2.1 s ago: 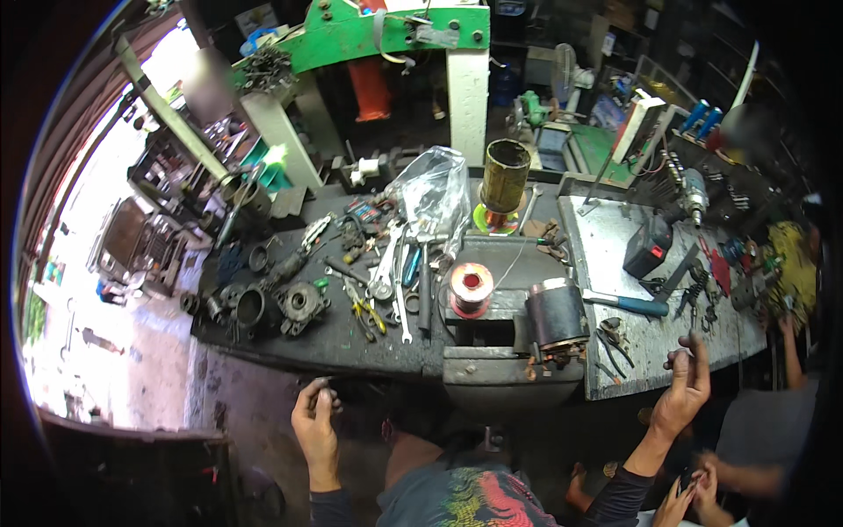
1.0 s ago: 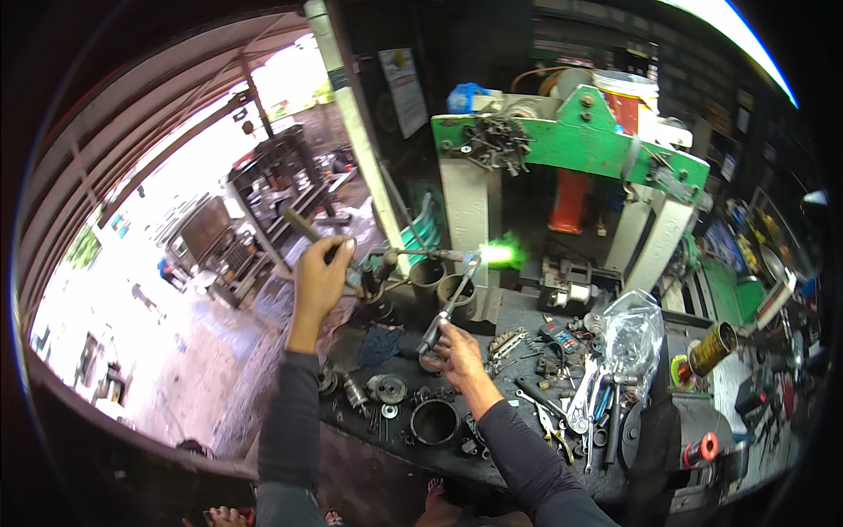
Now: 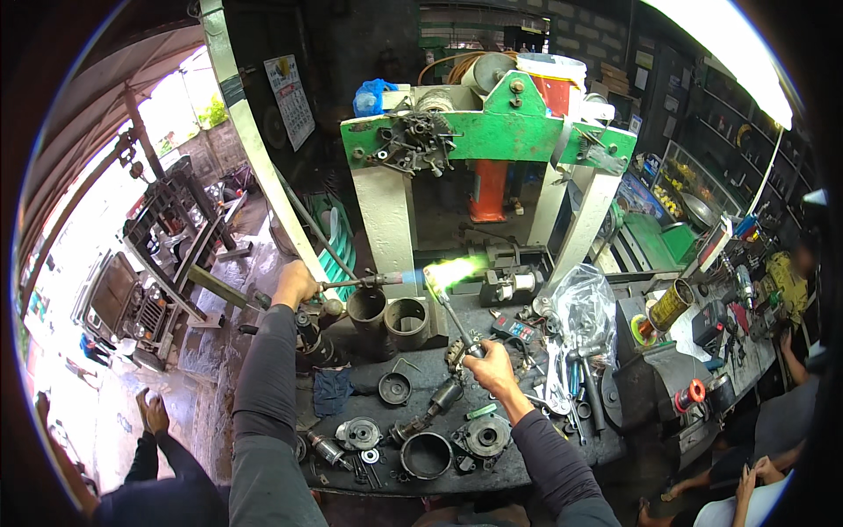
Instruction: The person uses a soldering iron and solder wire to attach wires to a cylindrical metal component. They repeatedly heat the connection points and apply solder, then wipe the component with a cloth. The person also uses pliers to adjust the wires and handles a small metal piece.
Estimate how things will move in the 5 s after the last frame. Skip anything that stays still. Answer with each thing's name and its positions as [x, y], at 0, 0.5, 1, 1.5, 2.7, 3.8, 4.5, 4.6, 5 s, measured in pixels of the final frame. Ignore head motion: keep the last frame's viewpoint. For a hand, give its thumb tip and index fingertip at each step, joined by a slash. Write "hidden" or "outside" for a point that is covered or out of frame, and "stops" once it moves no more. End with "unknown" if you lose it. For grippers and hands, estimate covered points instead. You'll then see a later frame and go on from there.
large soldering iron with copper tip: [456, 318] [458, 317] [538, 331] [722, 287] [756, 368] [757, 409] stops
red spool of solder wire: [689, 395] [689, 395] [689, 395] [689, 395] [660, 427] [708, 468] [704, 464] stops
left hand: [321, 288]/[307, 280] [319, 289]/[306, 281] [312, 279]/[303, 273] [337, 282]/[330, 263] [655, 413]/[657, 403] [704, 450]/[705, 444] [700, 449]/[700, 443] stops
right hand: [465, 359]/[472, 357] [465, 358]/[471, 356] [541, 381]/[559, 365] [758, 283]/[752, 273] [750, 402]/[755, 386] [778, 422]/[784, 403] [780, 419]/[785, 400] stops

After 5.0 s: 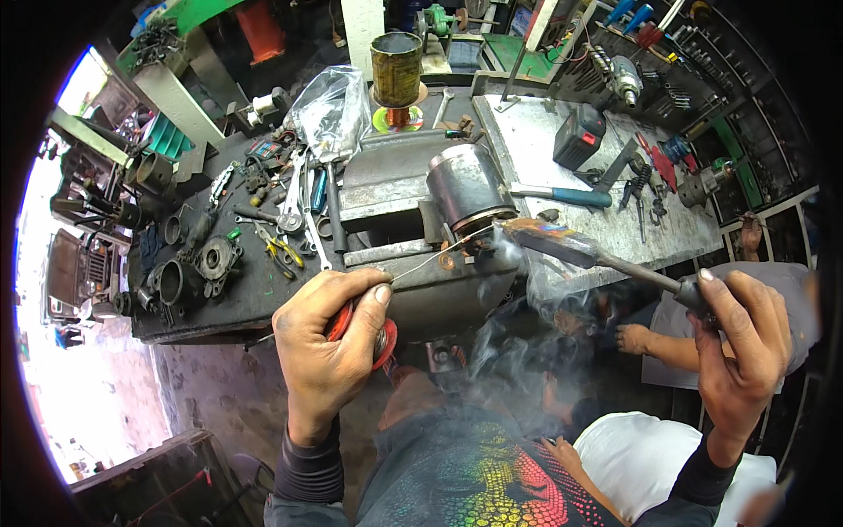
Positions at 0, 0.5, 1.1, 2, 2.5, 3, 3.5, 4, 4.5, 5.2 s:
large soldering iron with copper tip: [614, 263] [615, 262] [615, 261] [630, 262] [616, 262] [616, 262] [628, 263] [616, 260] [641, 263] [524, 308]
red spool of solder wire: [364, 331] [365, 325] [366, 321] [367, 316] [370, 314] [371, 311] [369, 310] [374, 306] [352, 308] [326, 312]
left hand: [378, 294]/[381, 280] [383, 288]/[385, 273] [384, 283]/[385, 268] [387, 276]/[388, 261] [390, 276]/[392, 261] [394, 272]/[395, 257] [391, 271]/[392, 257] [398, 268]/[396, 254] [374, 268]/[374, 254] [356, 267]/[356, 255]
right hand: [707, 325]/[710, 272] [709, 326]/[714, 274] [714, 328]/[719, 277] [724, 329]/[733, 277] [719, 328]/[721, 269] [708, 333]/[722, 272] [737, 333]/[736, 280] [724, 330]/[724, 272] [715, 339]/[727, 287] [525, 370]/[528, 347]

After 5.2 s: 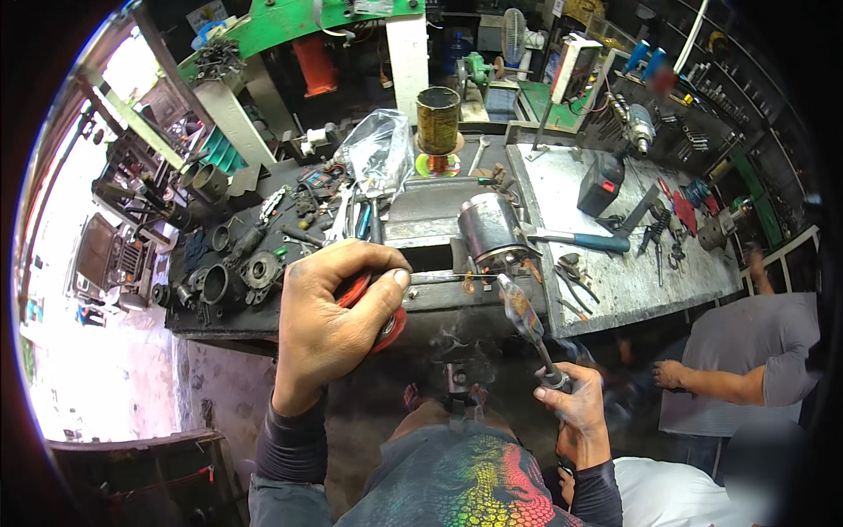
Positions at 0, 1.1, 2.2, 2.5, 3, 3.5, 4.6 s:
large soldering iron with copper tip: [537, 340] [533, 340] [563, 339] [556, 337] [541, 329] [516, 338] [511, 347]
red spool of solder wire: [371, 310] [374, 317] [337, 294] stops
small metal piece with copper lead (carbon brush): [414, 292] [414, 292] [414, 292] [414, 292] [404, 282] [437, 281] [454, 296]
left hand: [397, 281]/[398, 273] [392, 286]/[393, 278] [376, 310]/[370, 287] [405, 312]/[405, 282] [405, 292]/[399, 277] [420, 298]/[418, 283] [441, 310]/[443, 287]
right hand: [535, 396]/[539, 376] [531, 396]/[534, 375] [547, 392]/[552, 376] [547, 390]/[550, 372] [536, 389]/[540, 370] [519, 395]/[522, 373] [515, 401]/[518, 381]

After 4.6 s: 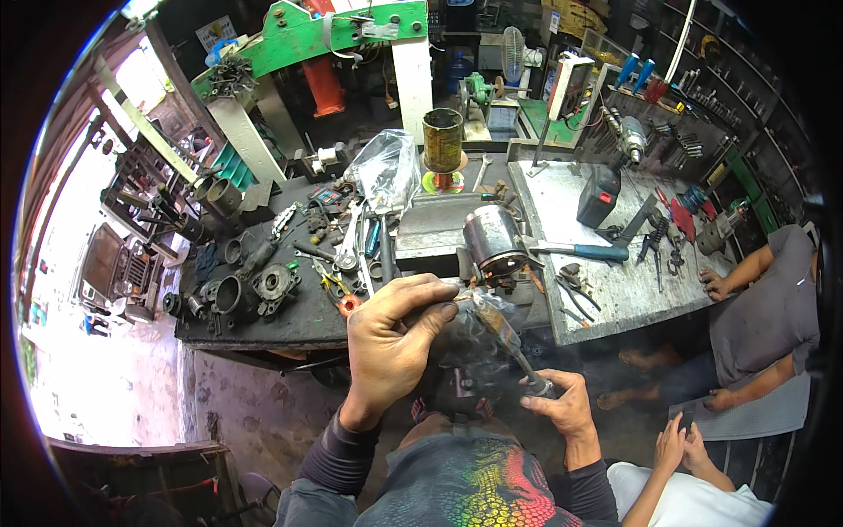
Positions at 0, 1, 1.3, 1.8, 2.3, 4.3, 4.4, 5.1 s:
left hand: [449, 310]/[451, 289] [451, 309]/[452, 288] [453, 309]/[455, 287] [453, 311]/[452, 287] [440, 292]/[445, 279] [446, 288]/[444, 278] [447, 289]/[444, 277] [446, 303]/[441, 278]

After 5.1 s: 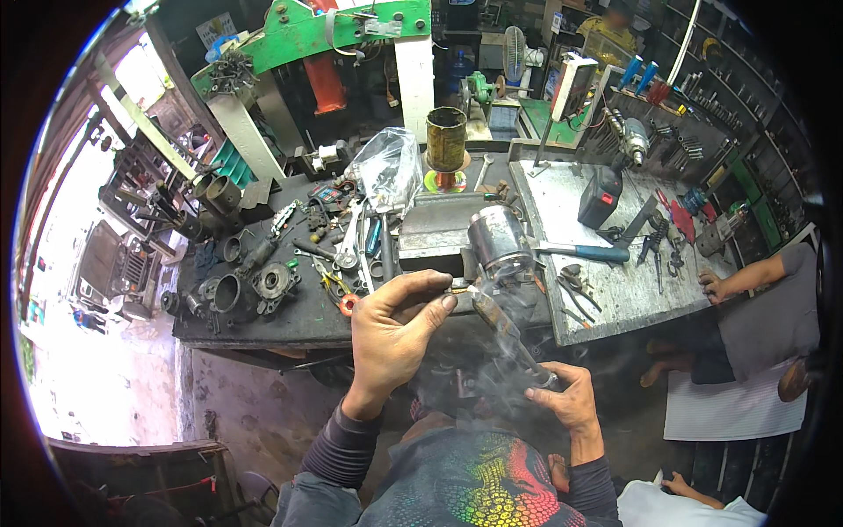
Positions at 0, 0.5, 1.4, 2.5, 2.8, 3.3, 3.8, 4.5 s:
large soldering iron with copper tip: [515, 345] [513, 344] [541, 340] [526, 347] [526, 346] [523, 341] [537, 343] [551, 321]
small metal piece with copper lead (carbon brush): [458, 285] [454, 286] [445, 283] [467, 288] [466, 288] [456, 284] [436, 289] [429, 298]
left hand: [451, 304]/[446, 279] [443, 304]/[441, 280] [418, 283]/[441, 278] [456, 305]/[453, 283] [457, 304]/[452, 283] [444, 291]/[435, 260] [424, 289]/[427, 268] [409, 330]/[382, 294]
right hand: [526, 395]/[529, 374] [524, 395]/[529, 375] [545, 398]/[549, 380] [533, 401]/[537, 380] [532, 400]/[537, 379] [534, 397]/[538, 377] [543, 397]/[547, 378] [558, 388]/[559, 369]

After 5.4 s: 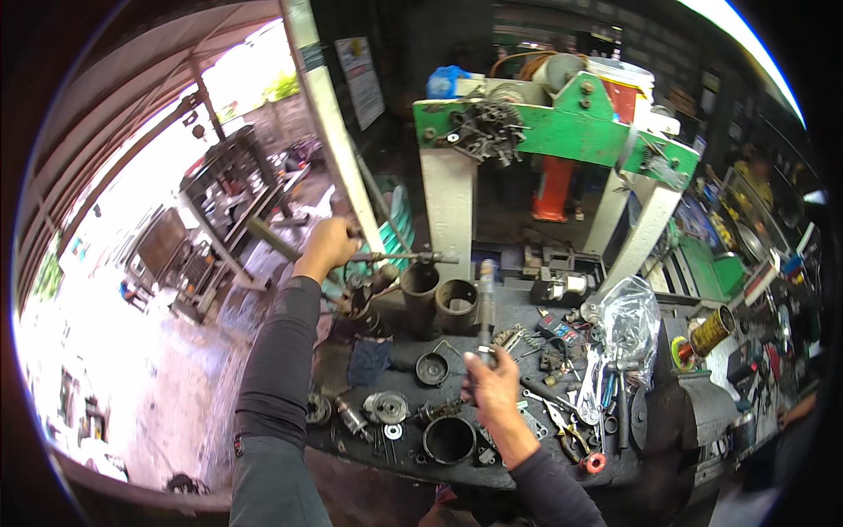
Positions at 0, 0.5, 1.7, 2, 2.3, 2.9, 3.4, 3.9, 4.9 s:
large soldering iron with copper tip: [485, 323] [455, 302] [460, 316] [460, 316] [460, 316] [460, 316] [460, 316] hidden hidden
gas torch with long metal nozzle: [389, 257] [413, 254] [432, 244] [432, 244] [432, 244] [432, 244] hidden hidden hidden
left hand: [358, 245]/[353, 234] [367, 265]/[361, 251] unknown
right hand: [467, 355]/[476, 353] [423, 326]/[433, 325] outside outside outside outside outside [698, 481]/[699, 478] [745, 417]/[743, 416]

